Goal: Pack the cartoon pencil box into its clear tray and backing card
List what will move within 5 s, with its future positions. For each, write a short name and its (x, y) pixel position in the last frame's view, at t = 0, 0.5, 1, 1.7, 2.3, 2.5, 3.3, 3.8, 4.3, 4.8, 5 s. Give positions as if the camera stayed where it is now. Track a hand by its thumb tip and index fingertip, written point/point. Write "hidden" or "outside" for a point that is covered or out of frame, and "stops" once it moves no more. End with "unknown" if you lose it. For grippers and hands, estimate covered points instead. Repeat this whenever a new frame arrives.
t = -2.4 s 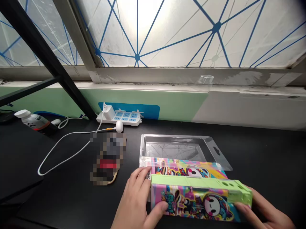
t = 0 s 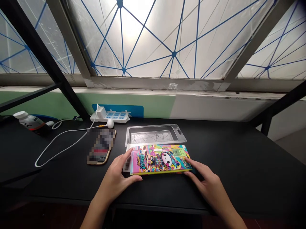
cartoon pencil box: (161, 160) (155, 129) (155, 135) (151, 132) (148, 135) (146, 138) (147, 140) (148, 141) (158, 146) (155, 147) (143, 144)
clear plastic tray: (154, 135) (154, 135) (154, 135) (152, 132) (150, 135) (148, 138) (149, 140) (150, 141) (159, 146) (154, 146) (141, 144)
printed cartoon backing card: (158, 159) (158, 159) (158, 159) (166, 165) (171, 171) (189, 158) (207, 151) (208, 151) (200, 155) (194, 154) (182, 151)
left hand: (138, 174)/(132, 149) (143, 136)/(138, 123) (141, 139)/(139, 130) (153, 138)/(149, 128) (150, 132)/(149, 133) (150, 135)/(147, 138) (152, 139)/(153, 134) (152, 140)/(153, 135) (160, 137)/(161, 135) (133, 124)/(140, 126) (129, 124)/(139, 125)
right hand: (189, 172)/(186, 159) (179, 136)/(177, 130) (174, 143)/(170, 140) (161, 159)/(163, 153) (165, 153)/(172, 154) (182, 141)/(189, 147) (183, 135)/(186, 139) (183, 136)/(186, 139) (177, 138)/(179, 141) (180, 148)/(180, 139) (166, 146)/(167, 139)

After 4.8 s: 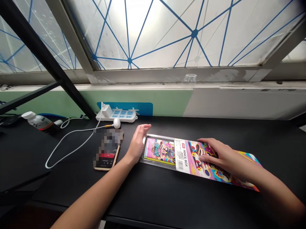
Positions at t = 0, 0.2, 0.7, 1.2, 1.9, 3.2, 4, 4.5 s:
cartoon pencil box: (168, 153) (154, 149) hidden hidden (175, 158) (173, 152) hidden hidden
clear plastic tray: (168, 154) (153, 151) hidden hidden (177, 159) (173, 152) hidden hidden
printed cartoon backing card: (218, 163) (203, 159) (180, 156) (179, 157) (180, 168) (173, 140) (174, 149) (175, 149)
left hand: (141, 126)/(149, 127) (137, 125)/(148, 126) (146, 135)/(140, 120) (145, 133)/(136, 121) (130, 157)/(140, 158) (150, 158)/(150, 137) (150, 159)/(153, 151) (163, 156)/(157, 132)
right hand: (198, 154)/(196, 141) (181, 151)/(181, 142) (172, 147)/(173, 134) (208, 151)/(206, 146) (221, 170)/(228, 176) (192, 165)/(190, 137) (186, 165)/(181, 151) (167, 168)/(161, 147)

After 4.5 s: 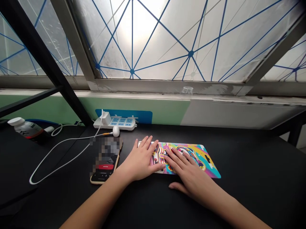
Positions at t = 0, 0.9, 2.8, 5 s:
cartoon pencil box: hidden hidden (167, 147) (175, 182)
printed cartoon backing card: (177, 159) (186, 160) (197, 204) (178, 180)
left hand: (167, 167)/(159, 141) (163, 177)/(158, 143) (164, 150)/(161, 139) (155, 204)/(151, 176)
right hand: (169, 180)/(163, 157) (180, 182)/(171, 157) (183, 221)/(162, 204) unknown

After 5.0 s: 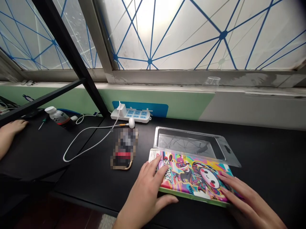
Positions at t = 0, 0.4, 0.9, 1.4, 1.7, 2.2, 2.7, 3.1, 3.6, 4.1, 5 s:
cartoon pencil box: (194, 178) (201, 182) (204, 187) (206, 186) (195, 179) (194, 180) (199, 186) (197, 186) (196, 182) (201, 180) (190, 144)
left hand: (172, 196)/(168, 168) (169, 197)/(166, 159) (172, 201)/(158, 154) (173, 187)/(165, 166) (166, 178)/(160, 158) (170, 189)/(161, 154) unknown

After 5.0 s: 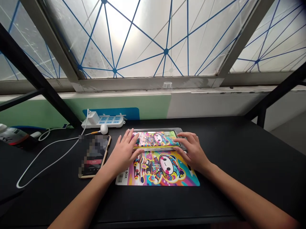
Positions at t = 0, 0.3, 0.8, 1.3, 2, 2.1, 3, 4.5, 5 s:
cartoon pencil box: (156, 139) (154, 140) (149, 140) (148, 141) (145, 145) (145, 145) (147, 145) (158, 151) (142, 150)
clear plastic tray: (158, 137) (157, 140) (150, 139) (151, 139) (146, 145) (145, 145) (148, 144) (158, 151) (142, 151)
printed cartoon backing card: (158, 168) (159, 173) (160, 180) (162, 190) (190, 148) (190, 148) (202, 151) (201, 155) (176, 154)
left hand: (143, 149)/(140, 135) (153, 155)/(151, 138) (150, 148)/(145, 142) (150, 145)/(147, 138) (148, 147)/(145, 142) (148, 147)/(146, 141) (147, 147)/(149, 138) (137, 132)/(142, 130) (132, 132)/(139, 130)
right hand: (175, 148)/(173, 143) (161, 184)/(156, 167) (161, 181)/(159, 167) (164, 167)/(169, 163) (185, 137)/(185, 135) (182, 136)/(182, 135) (189, 139)/(189, 139) (187, 143)/(186, 138) (163, 146)/(163, 136)

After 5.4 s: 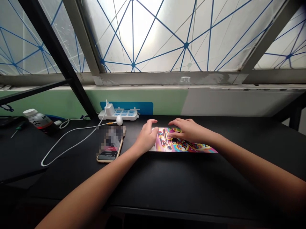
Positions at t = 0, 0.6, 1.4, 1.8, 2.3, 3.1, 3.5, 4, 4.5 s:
cartoon pencil box: hidden hidden (173, 140) (173, 138) (176, 135) hidden hidden (165, 137) (165, 135)
clear plastic tray: hidden hidden (173, 140) (173, 139) (176, 135) (164, 133) (159, 132) (165, 138) (166, 136)
printed cartoon backing card: (182, 141) (178, 135) (175, 151) (175, 148) (178, 128) (177, 139) (196, 139) (210, 141) (211, 138)
left hand: (156, 127)/(157, 122) (156, 124)/(161, 121) (169, 147)/(165, 130) (168, 149)/(168, 129) (170, 140)/(169, 122) (172, 152)/(165, 129) (173, 151)/(164, 129) (173, 151)/(162, 129) (171, 148)/(162, 128)
right hand: (169, 135)/(168, 127) (191, 129)/(199, 127) (191, 154)/(185, 156) (184, 144)/(181, 131) (185, 141)/(184, 130) (173, 161)/(166, 138) (197, 145)/(194, 144) (187, 157)/(176, 140) (181, 150)/(176, 131)

